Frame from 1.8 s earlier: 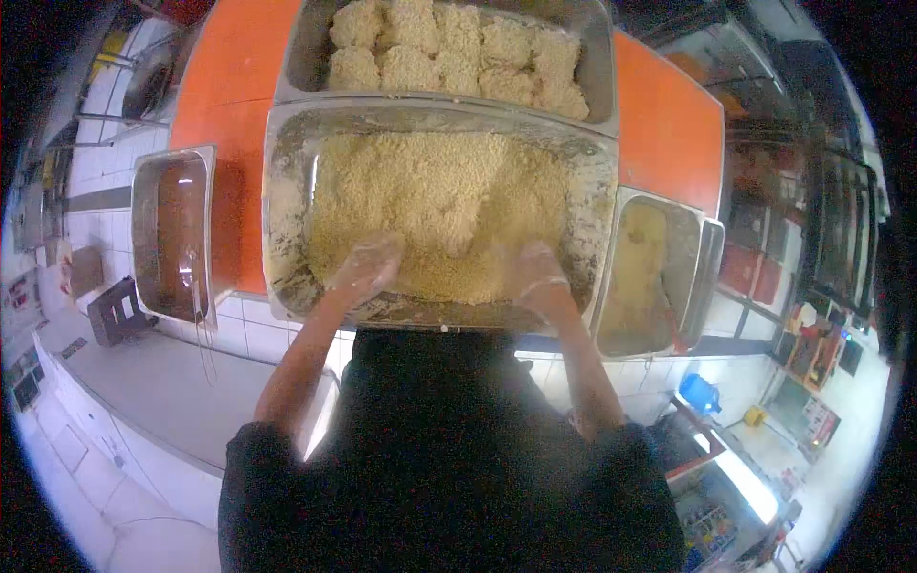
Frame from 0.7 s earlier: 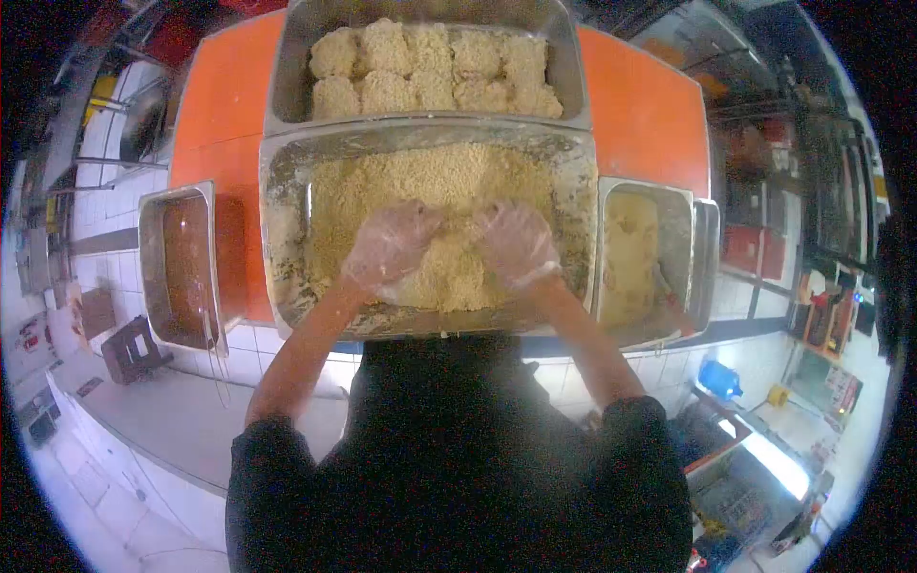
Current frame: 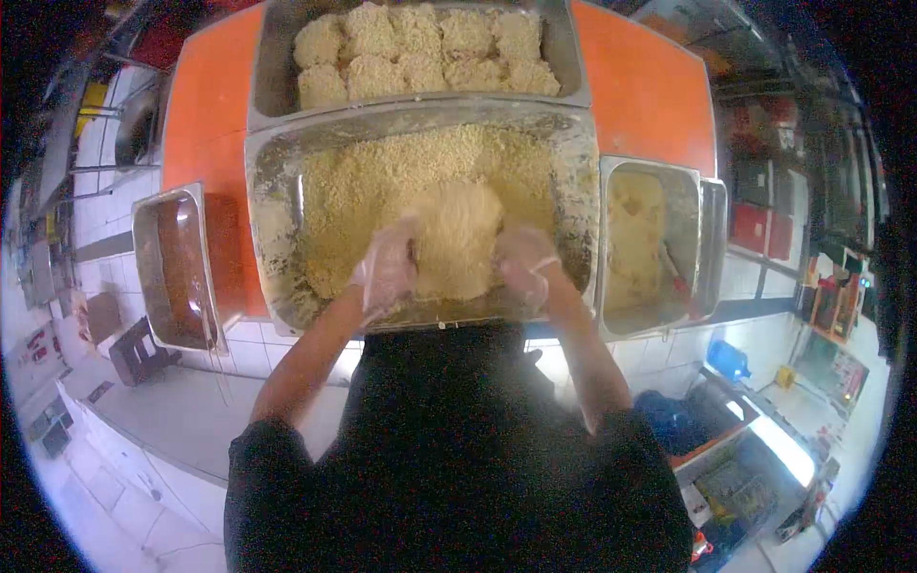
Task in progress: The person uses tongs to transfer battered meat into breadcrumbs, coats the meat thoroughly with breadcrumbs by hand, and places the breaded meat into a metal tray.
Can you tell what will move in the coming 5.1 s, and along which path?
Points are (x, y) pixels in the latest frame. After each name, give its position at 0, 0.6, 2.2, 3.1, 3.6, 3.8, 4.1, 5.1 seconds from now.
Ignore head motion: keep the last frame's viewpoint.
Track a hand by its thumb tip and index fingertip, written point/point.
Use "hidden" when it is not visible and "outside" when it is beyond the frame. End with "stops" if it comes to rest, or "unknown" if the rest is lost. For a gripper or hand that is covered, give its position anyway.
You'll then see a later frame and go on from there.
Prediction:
breaded meat piece: hidden hidden hidden hidden (424, 212) (464, 194) (434, 205) hidden
left hand: (425, 245)/(425, 232) (487, 194)/(496, 167) (489, 192)/(493, 168) (352, 272)/(345, 250) (362, 265)/(352, 244) (357, 261)/(346, 242) (356, 262)/(349, 243) (403, 245)/(402, 222)
right hand: (504, 254)/(504, 253) (461, 193)/(454, 174) (464, 188)/(461, 167) (448, 230)/(424, 220) (433, 235)/(430, 221) (448, 219)/(452, 198) (424, 226)/(443, 194) (492, 231)/(495, 209)

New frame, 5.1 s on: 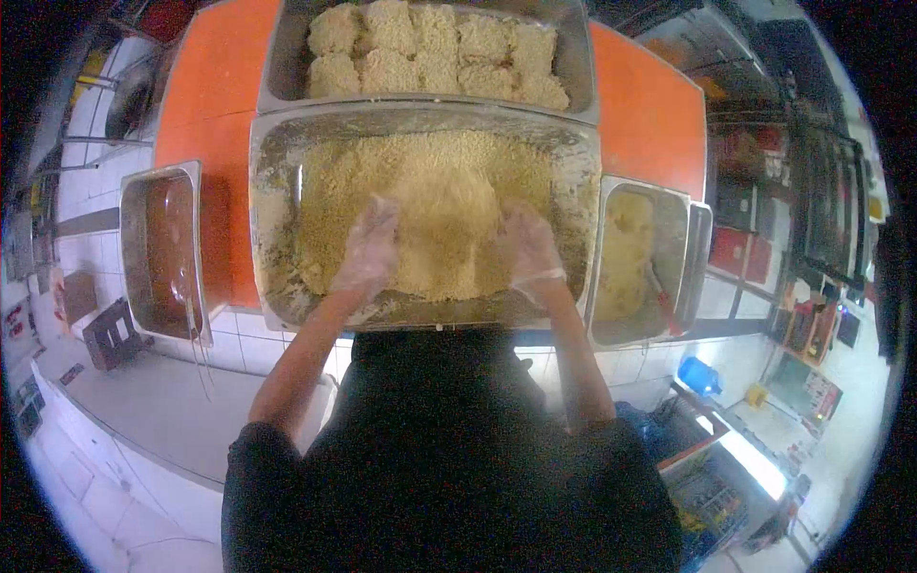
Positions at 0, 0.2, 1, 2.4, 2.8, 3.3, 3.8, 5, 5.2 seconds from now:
breaded meat piece: hidden hidden hidden hidden (398, 246) (469, 213) (502, 66) (496, 79) (496, 79)
left hand: (404, 244)/(404, 221) (421, 214)/(417, 184) (464, 185)/(459, 158) (362, 229)/(374, 222) (358, 221)/(372, 218) (346, 213)/(355, 210) (352, 224)/(359, 213) (404, 283)/(409, 256) (430, 297)/(435, 270)
right hand: (495, 238)/(498, 216) (477, 223)/(476, 193) (440, 190)/(436, 165) (413, 251)/(416, 220) (413, 267)/(412, 244) (494, 232)/(480, 214) (523, 70)/(521, 58) (458, 286)/(447, 265) (533, 308)/(527, 283)

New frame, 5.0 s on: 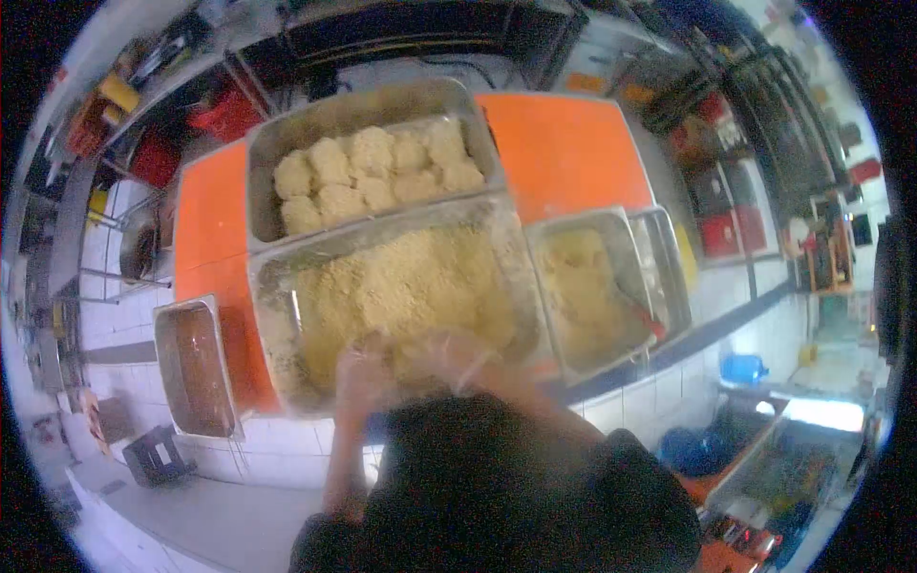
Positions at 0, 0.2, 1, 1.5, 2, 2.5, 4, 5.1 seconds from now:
red-handled metal tongs: (639, 311) (639, 311) (652, 310) (633, 314) (611, 292) (629, 295) (592, 294) (584, 286)
left hand: (383, 365)/(383, 343) (409, 372)/(407, 349) (446, 353)/(427, 342) (451, 353)/(442, 345) (443, 355)/(429, 344) (447, 352)/(432, 343) (448, 349)/(423, 344) (455, 352)/(434, 348)
right hand: (426, 357)/(413, 342) (490, 357)/(477, 338) (666, 328)/(668, 323) (651, 330)/(653, 325) (628, 322)/(628, 316) (647, 322)/(643, 306) (602, 325)/(607, 314) (608, 306)/(603, 287)

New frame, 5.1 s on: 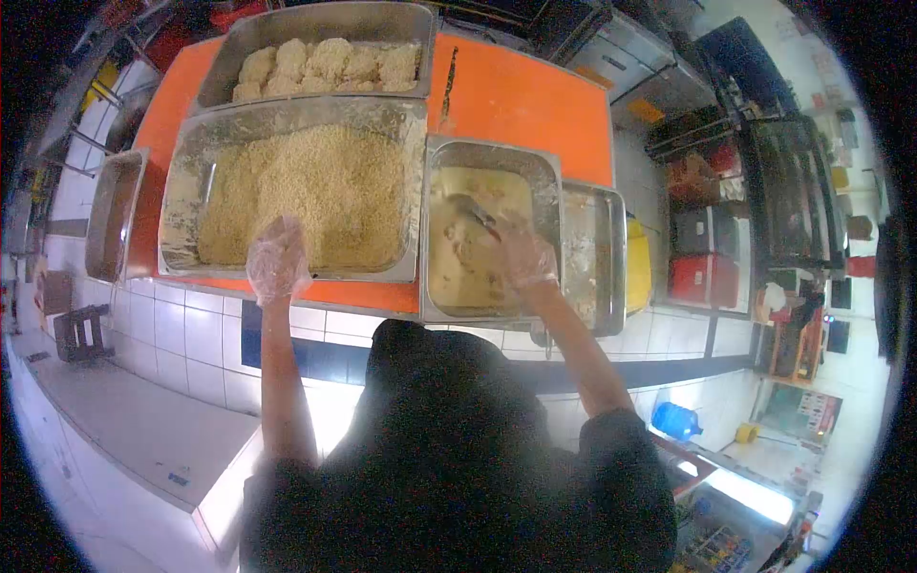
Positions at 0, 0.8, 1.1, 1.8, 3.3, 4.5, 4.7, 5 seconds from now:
red-handled metal tongs: (483, 219) (494, 215) (514, 225) (522, 220) (520, 260) (320, 216) (314, 214) (304, 208)
battered meat piece: (461, 208) (472, 200) (477, 191) (496, 189) (289, 194) (280, 195) (273, 191) (270, 194)
left hand: (300, 228)/(289, 226) (297, 240)/(293, 224) (299, 238)/(294, 223) (266, 237)/(276, 222) (226, 216)/(234, 207) (206, 228)/(208, 213) stops
right hand: (504, 249)/(504, 226) (518, 249)/(514, 222) (538, 252)/(536, 231) (545, 254)/(540, 254) (501, 296)/(515, 296) (324, 253)/(339, 250) (328, 261)/(329, 239) (309, 244)/(323, 222)

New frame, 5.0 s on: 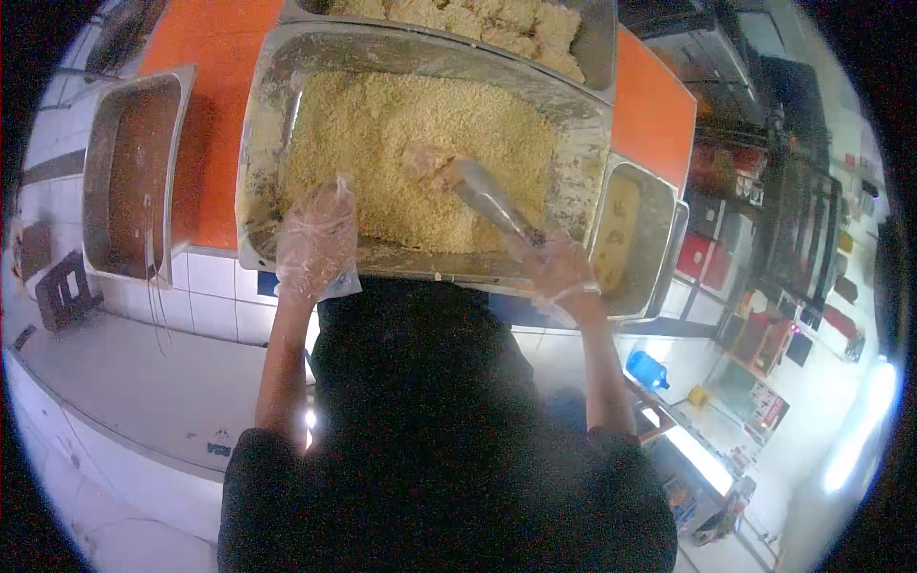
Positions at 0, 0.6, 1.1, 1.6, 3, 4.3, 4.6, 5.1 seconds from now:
red-handled metal tongs: (502, 209) (492, 197) (492, 191) (535, 202) (556, 211) (535, 204) (549, 223) (694, 295)
battered meat piece: (436, 169) (429, 170) (432, 167) (453, 162) (467, 155) (469, 145) (481, 158) (488, 164)
left hand: (347, 213)/(344, 190) (348, 207)/(343, 188) (342, 213)/(340, 188) (343, 217)/(343, 191) (364, 220)/(371, 193) stops
right hand: (517, 261)/(527, 234) (512, 228)/(529, 224) (514, 225)/(526, 217) (552, 240)/(559, 232) (570, 259)/(584, 242) (566, 249)/(568, 250) (573, 260)/(579, 260) (692, 330)/(688, 339)

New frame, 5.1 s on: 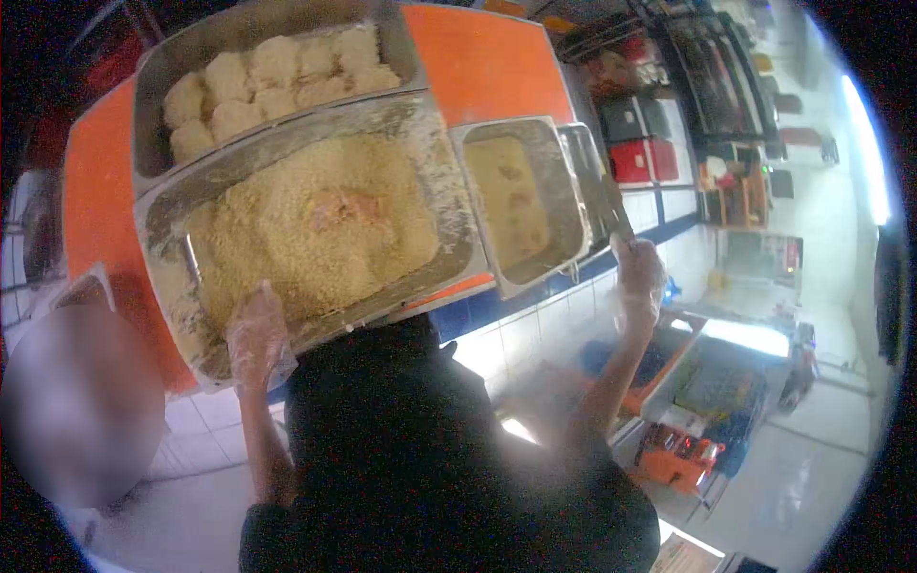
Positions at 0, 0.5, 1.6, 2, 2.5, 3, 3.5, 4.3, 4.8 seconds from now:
red-handled metal tongs: (612, 205) (577, 200) (560, 210) stops
battered meat piece: (351, 211) (351, 211) hidden hidden hidden (337, 225) hidden hidden (297, 229)
left hand: (273, 313)/(266, 291) (225, 286)/(230, 263) (310, 282)/(308, 271) (255, 231)/(264, 224) (285, 195)/(303, 199) (261, 234)/(273, 217) (314, 287)/(313, 267) (292, 214)/(299, 214) (292, 250)/(281, 211)
right hand: (623, 242)/(628, 251) (577, 213)/(588, 210) (399, 276)/(379, 253) (406, 239)/(405, 214) (377, 177)/(377, 187) (399, 205)/(393, 179) (393, 259)/(388, 254) (362, 216)/(356, 188) (328, 212)/(326, 203)

